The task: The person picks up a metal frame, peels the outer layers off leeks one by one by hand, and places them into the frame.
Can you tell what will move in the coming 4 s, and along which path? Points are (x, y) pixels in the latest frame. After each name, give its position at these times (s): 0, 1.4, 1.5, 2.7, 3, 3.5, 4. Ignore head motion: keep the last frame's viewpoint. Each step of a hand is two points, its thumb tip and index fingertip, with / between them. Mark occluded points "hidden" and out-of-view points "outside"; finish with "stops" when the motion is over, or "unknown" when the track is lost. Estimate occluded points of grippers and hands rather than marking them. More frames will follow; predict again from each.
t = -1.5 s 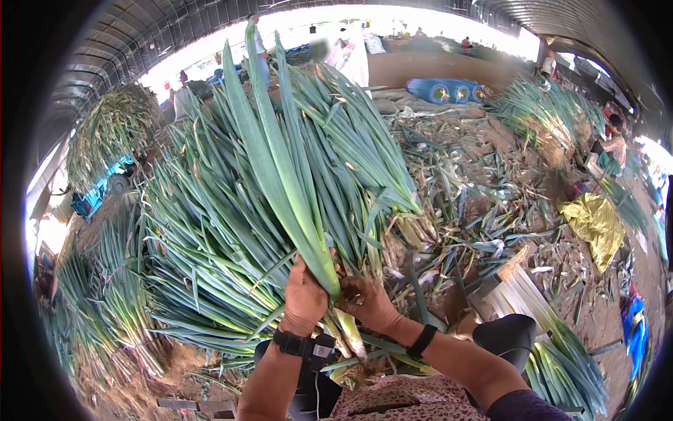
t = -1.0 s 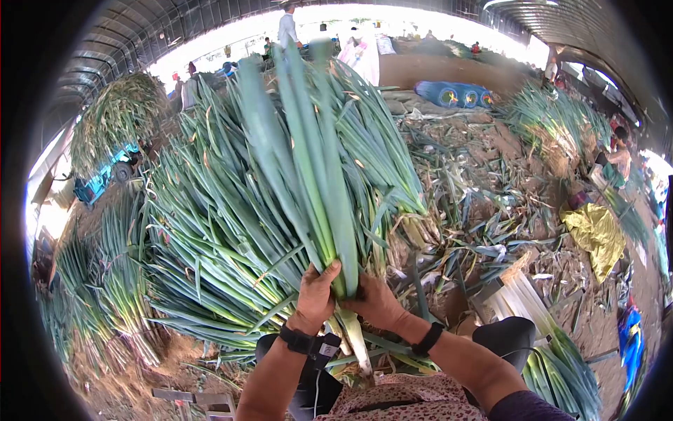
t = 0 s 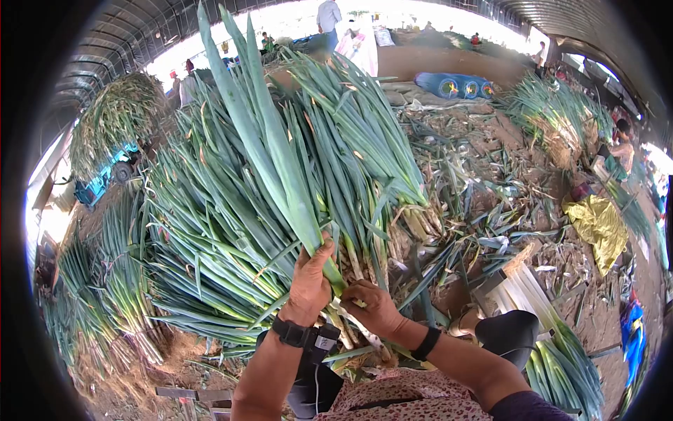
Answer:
large leek with straight green leaves: (300, 216) (296, 227) (295, 228) (268, 208) (282, 220) (280, 222) (228, 202)
left hand: (327, 244)/(328, 234) (330, 251)/(339, 251) (331, 251)/(338, 250) (291, 231)/(293, 223) (310, 248)/(313, 246) (311, 252)/(304, 242) (256, 235)/(261, 233)
right hand: (347, 299)/(348, 294) (346, 293)/(351, 275) (347, 293)/(352, 276) (338, 309)/(347, 293) (339, 315)/(346, 306) (338, 346)/(342, 342) (411, 361)/(412, 354)

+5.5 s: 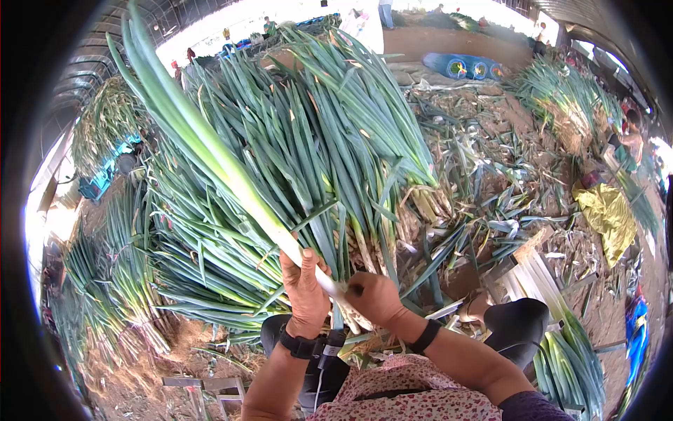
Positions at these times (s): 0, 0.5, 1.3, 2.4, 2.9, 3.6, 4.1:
large leek with straight green leaves: (238, 184) (254, 200) (242, 189) (251, 193) (255, 192) (232, 198) (228, 190)
left hand: (306, 251)/(295, 234) (294, 260)/(309, 252) (256, 235)/(294, 240) (275, 235)/(296, 240) (282, 238)/(302, 244) (275, 240)/(276, 224) (279, 233)/(278, 233)
right hand: (353, 289)/(357, 287) (342, 318)/(344, 307) (374, 323)/(375, 314) (348, 327)/(352, 318) (352, 318)/(358, 314) (349, 321)/(355, 309) (346, 325)/(352, 315)

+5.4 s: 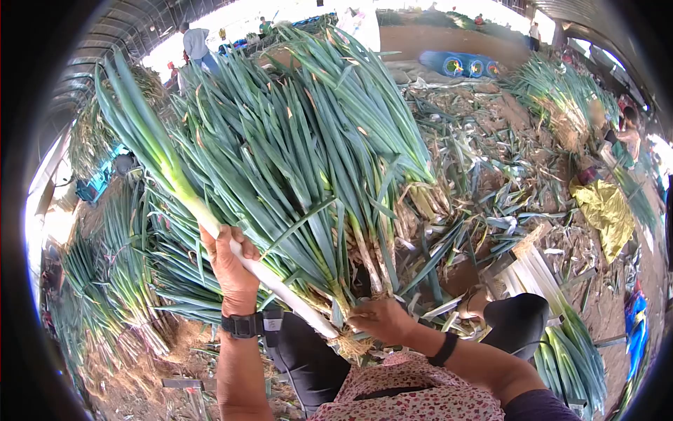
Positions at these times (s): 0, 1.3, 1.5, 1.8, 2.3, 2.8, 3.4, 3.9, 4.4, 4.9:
large leek with straight green leaves: (184, 189) (204, 175) (227, 156) (350, 171) (572, 243) (593, 324) (562, 311) (557, 296) hidden hidden
leek with splayed green leaves: (318, 253) (318, 253) (318, 253) (318, 253) (318, 253) (318, 253) (318, 253) (318, 253) (299, 236) (311, 204)
left hand: (224, 227)/(222, 226) (253, 247)/(256, 213) (282, 245)/(280, 215) (370, 251)/(366, 242) (439, 275)/(440, 260) (398, 295)/(394, 286) (400, 301)/(396, 294) (303, 246)/(303, 246) (269, 247)/(272, 245) (301, 237)/(305, 236)
right hand: (354, 326)/(354, 316) (368, 339)/(364, 335) (398, 328)/(400, 323) (409, 277)/(407, 259) (555, 257)/(548, 246) (590, 329)/(593, 318) (562, 320)/(566, 308) (566, 257)/(565, 251) (342, 299)/(350, 288) (344, 263)/(354, 254)

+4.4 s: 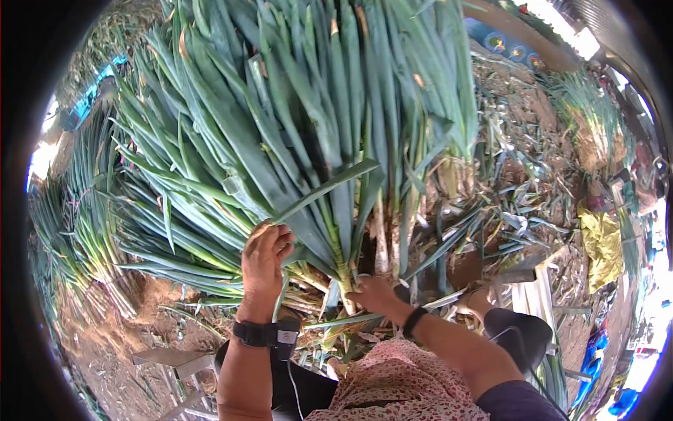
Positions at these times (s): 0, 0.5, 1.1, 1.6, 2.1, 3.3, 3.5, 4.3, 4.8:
leek with splayed green leaves: (328, 226) (383, 201) (345, 318) (312, 261) (455, 284) (381, 280) (369, 286) (260, 273) (258, 223)
left hand: (272, 228)/(276, 223) (327, 224)/(330, 217) (366, 273)/(369, 251) (347, 253)/(338, 225) (393, 272)/(392, 248) (386, 258)/(381, 246) (381, 259)/(375, 245) (300, 243)/(325, 199) (308, 227)/(313, 209)
right hand: (353, 292)/(363, 277) (371, 257)/(383, 244) (363, 297)/(373, 271) (405, 328)/(425, 300) (414, 282)/(399, 274) (413, 332)/(415, 320) (414, 336)/(420, 329) (380, 348)/(373, 320) (418, 356)/(419, 353)

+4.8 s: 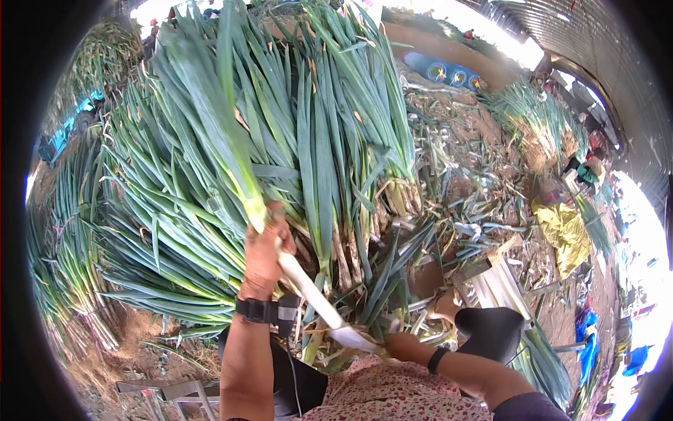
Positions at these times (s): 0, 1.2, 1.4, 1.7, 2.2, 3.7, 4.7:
leek with splayed green leaves: (248, 195) (287, 201) (286, 206) (300, 213) (281, 209) (250, 190) (240, 211)
left hand: (277, 213)/(280, 206) (300, 227)/(311, 216) (301, 226)/(310, 218) (324, 235)/(318, 217) (289, 225)/(297, 215) (270, 204)/(240, 183) (224, 205)/(257, 183)
right hand: (392, 350)/(392, 349) (332, 309)/(334, 288) (337, 287)/(341, 271) (337, 256)/(340, 248) (393, 279)/(394, 283) (354, 358)/(359, 350) (348, 316)/(342, 318)

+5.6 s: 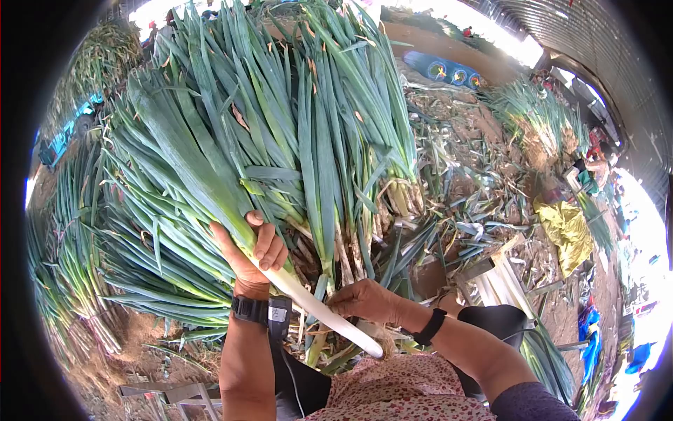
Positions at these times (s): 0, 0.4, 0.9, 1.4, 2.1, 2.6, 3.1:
leek with splayed green leaves: (238, 226) (238, 226) (277, 220) (419, 237) (577, 315) (538, 327) (531, 320)
left hand: (209, 225)/(258, 220) (211, 225)/(257, 220) (283, 215)/(308, 217) (386, 309)/(384, 298) (349, 300)/(345, 303) (359, 292)/(355, 296) (352, 281)/(350, 286)
right hand: (334, 311)/(329, 304) (357, 280)/(354, 287) (389, 305)/(387, 287) (424, 240)/(421, 232) (589, 317)/(585, 315) (543, 334)/(535, 333) (542, 330)/(533, 329)

